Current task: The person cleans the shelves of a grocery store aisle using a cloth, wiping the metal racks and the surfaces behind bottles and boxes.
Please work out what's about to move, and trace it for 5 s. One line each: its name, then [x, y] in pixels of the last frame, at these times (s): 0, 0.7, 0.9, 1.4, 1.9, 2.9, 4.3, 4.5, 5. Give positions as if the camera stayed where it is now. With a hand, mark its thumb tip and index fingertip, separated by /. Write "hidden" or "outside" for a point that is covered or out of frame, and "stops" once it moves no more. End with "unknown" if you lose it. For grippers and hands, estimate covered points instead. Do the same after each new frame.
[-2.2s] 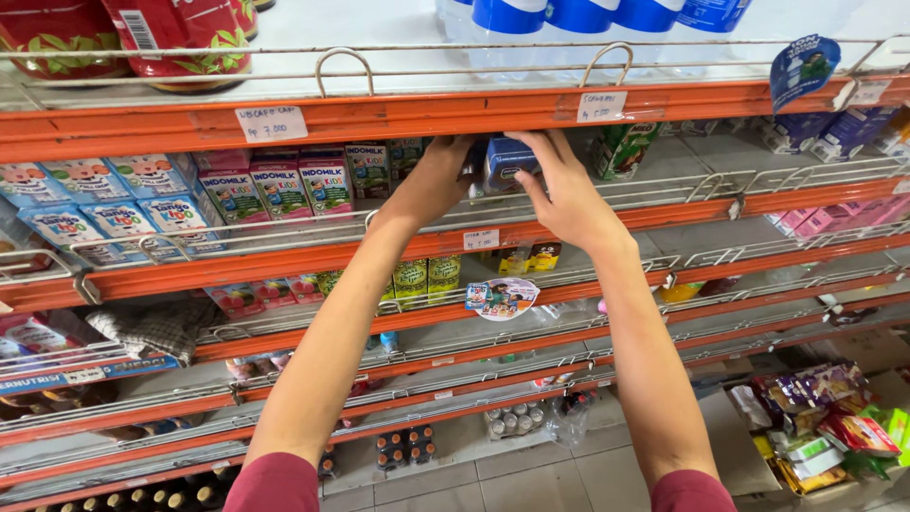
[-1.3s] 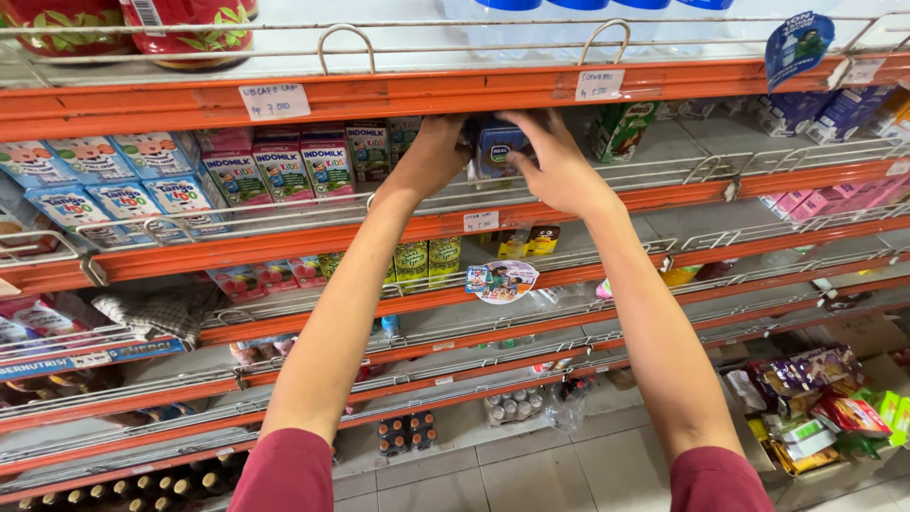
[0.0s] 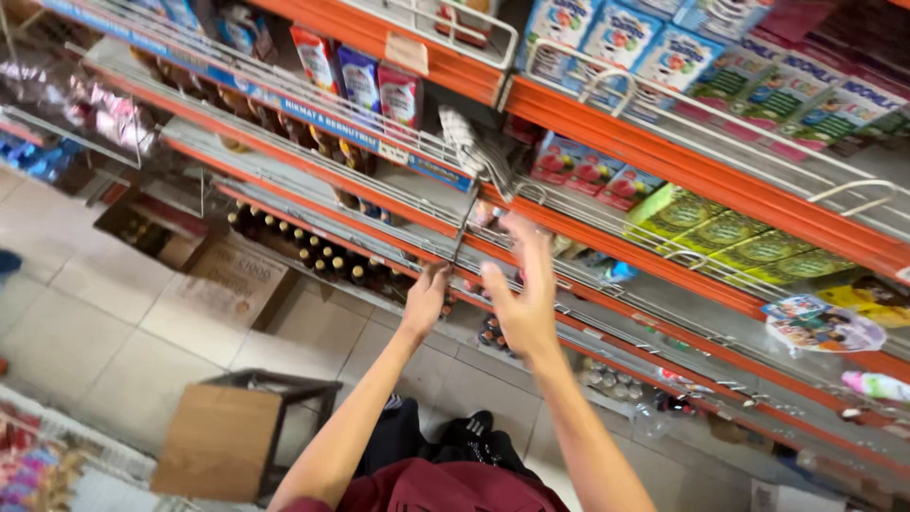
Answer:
grey checkered cloth: [472, 151] [401, 232] [425, 258] [513, 197] [494, 186] [574, 162] [434, 95] [403, 107] [384, 144]
left hand: [452, 268]/[454, 258] [440, 285]/[454, 270] [456, 325]/[470, 288] [461, 187]/[491, 143] [475, 196]/[494, 151] [397, 181]/[411, 143] [311, 120]/[302, 75] [308, 118]/[303, 71] [291, 119]/[289, 73]
right hand: [490, 267]/[508, 219] [460, 295]/[464, 262] [515, 284]/[495, 267] [519, 204]/[563, 219] [503, 210]/[542, 211] [554, 202]/[593, 174] [470, 113]/[482, 126] [475, 165]/[500, 160] [426, 181]/[452, 166]

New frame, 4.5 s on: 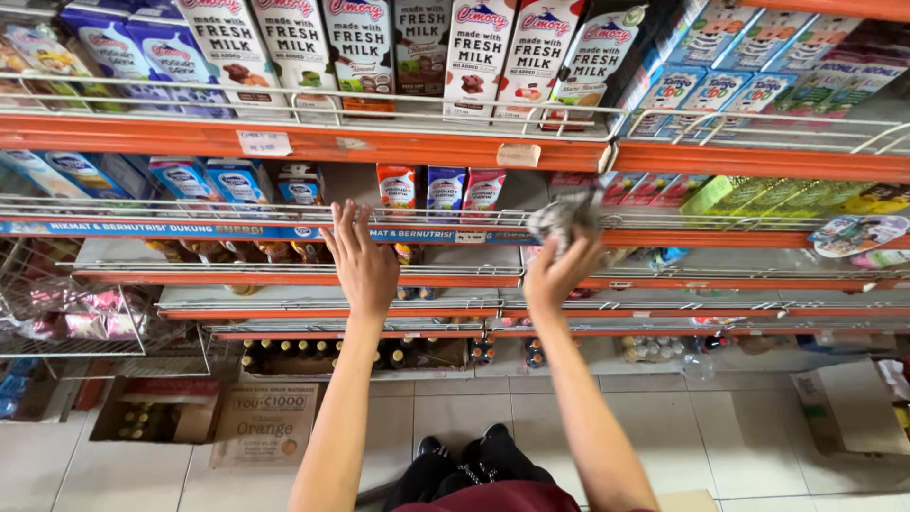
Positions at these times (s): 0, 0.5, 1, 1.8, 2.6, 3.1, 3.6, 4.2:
grey checkered cloth: [566, 220] [520, 248] [673, 154] [645, 167] [576, 153] [512, 168] [593, 187] [570, 174]
left hand: [376, 247]/[364, 208] [362, 254]/[352, 214] [454, 198]/[462, 162] [472, 170]/[485, 109] [463, 177]/[473, 110] [458, 165]/[482, 112] [420, 183]/[445, 127] [401, 162]/[429, 109]
right hand: [555, 235]/[575, 223] [495, 261]/[520, 241] [642, 159]/[674, 146] [604, 194]/[648, 165] [541, 188]/[565, 151] [499, 214]/[506, 177] [577, 193]/[614, 180] [552, 196]/[579, 169]

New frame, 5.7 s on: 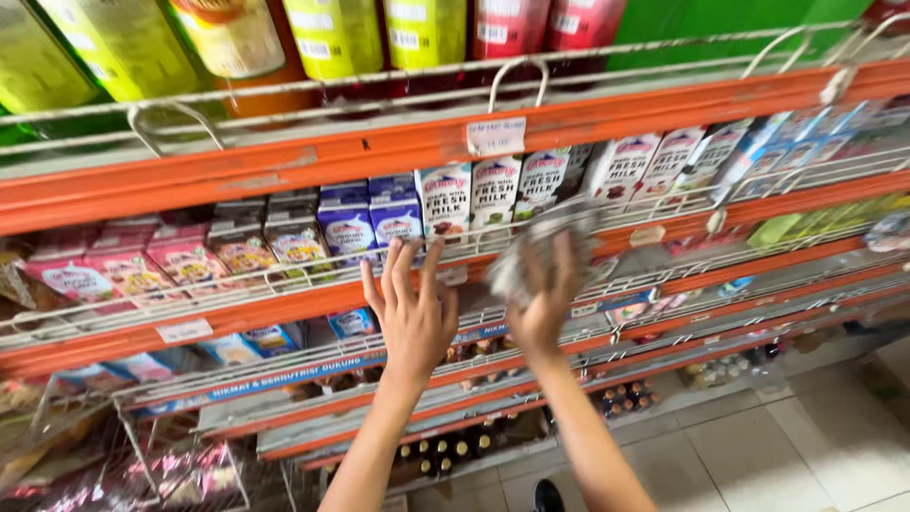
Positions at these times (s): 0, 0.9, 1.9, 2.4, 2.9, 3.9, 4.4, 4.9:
grey checkered cloth: [543, 249] [585, 250] [580, 246] [430, 273] [418, 284] [566, 260] [413, 284] [285, 302]
left hand: [445, 285]/[436, 242] [426, 281]/[425, 243] [407, 294]/[401, 251] [345, 309]/[336, 260] [244, 327]/[200, 285] [216, 334]/[185, 306] [254, 325]/[224, 290] [58, 384]/[28, 324]
right hand: [501, 276]/[550, 238] [544, 274]/[574, 234] [562, 269]/[571, 233] [414, 300]/[398, 272] [402, 315]/[389, 280] [532, 284]/[545, 253] [399, 329]/[387, 289] [287, 332]/[246, 302]

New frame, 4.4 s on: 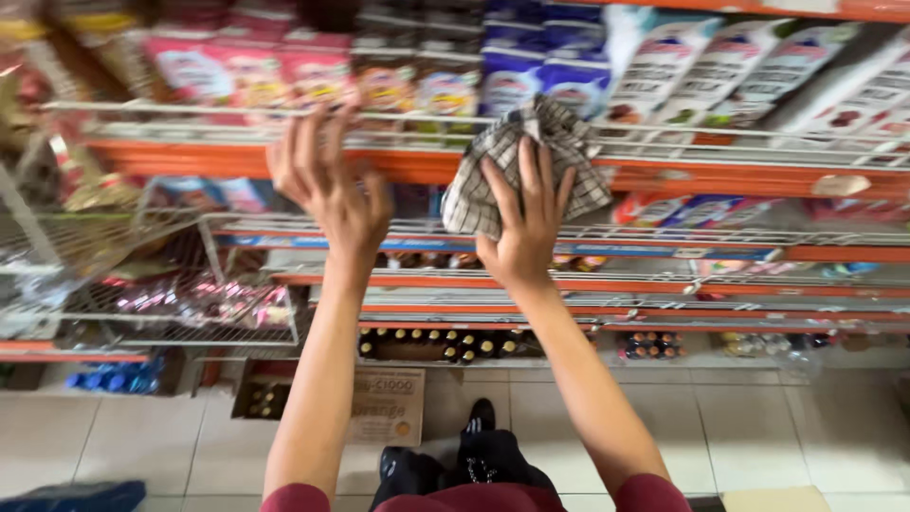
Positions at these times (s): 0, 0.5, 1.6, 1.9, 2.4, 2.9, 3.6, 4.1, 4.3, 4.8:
grey checkered cloth: [526, 168] [386, 155] [194, 155] [324, 153] [276, 66] outside outside outside outside outside
left hand: [354, 169]/[335, 121] [167, 179]/[146, 107] [215, 202]/[191, 149] [190, 197]/[171, 147] outside outside outside outside outside outside
right hand: [495, 214]/[500, 165] [377, 188]/[351, 143] [189, 196]/[142, 153] [326, 209]/[269, 155] [279, 109]/[267, 45] [248, 16]/outside outside outside outside [437, 57]/outside

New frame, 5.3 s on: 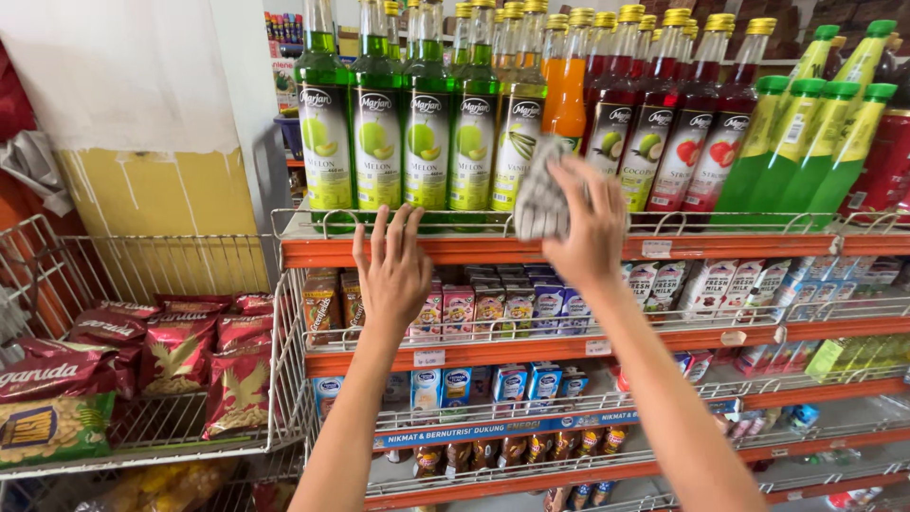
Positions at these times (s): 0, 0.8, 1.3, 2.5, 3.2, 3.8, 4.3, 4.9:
grey checkered cloth: [549, 192] [601, 182] [522, 249] [596, 258] [735, 251] [799, 244] [716, 257] [580, 257]
left hand: [417, 251]/[415, 209] [423, 248]/[421, 208] [422, 249]/[420, 209] [503, 260]/[508, 216] [561, 223]/[565, 199] [561, 222]/[561, 207] [443, 252]/[444, 214] [403, 263]/[391, 223]
right hand: [553, 224]/[555, 172] [615, 176]/[590, 140] [512, 283]/[497, 246] [568, 269]/[591, 241] [721, 252]/[746, 228] [788, 258]/[813, 232] [695, 262]/[709, 239] [546, 265]/[582, 232]

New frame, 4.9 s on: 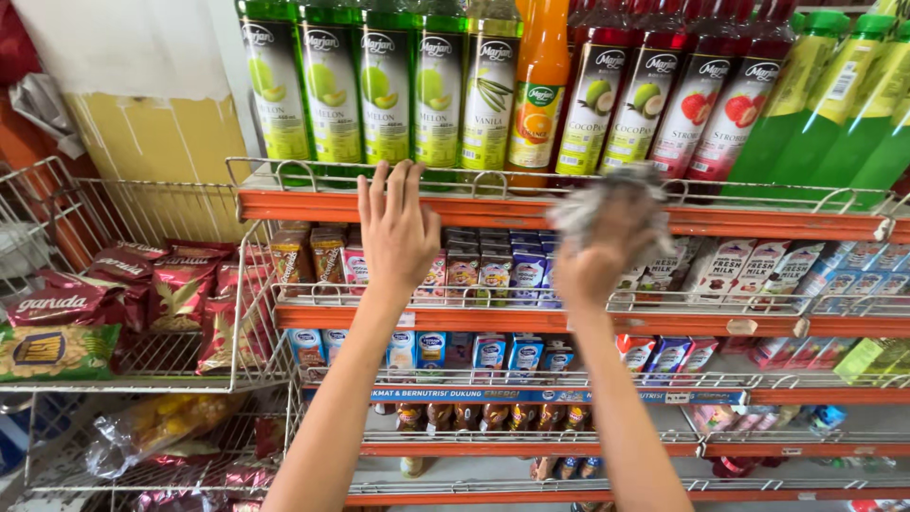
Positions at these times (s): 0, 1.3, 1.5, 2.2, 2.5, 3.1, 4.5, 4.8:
grey checkered cloth: [611, 216] outside outside [580, 429] [631, 428] [732, 405] [549, 410] [415, 417]
left hand: [425, 206]/[415, 164] outside/[457, 486] outside/[452, 507] [506, 457]/[508, 432] [553, 441]/[557, 419] [582, 434]/[586, 395] [327, 450]/[313, 405] [322, 449]/[314, 397]
right hand: [574, 222]/[617, 189] [484, 494]/[504, 460] [510, 498]/[516, 476] [587, 429]/[601, 410] [634, 421]/[666, 417] [733, 403]/[760, 405] [550, 408]/[572, 397] [422, 425]/[430, 408]

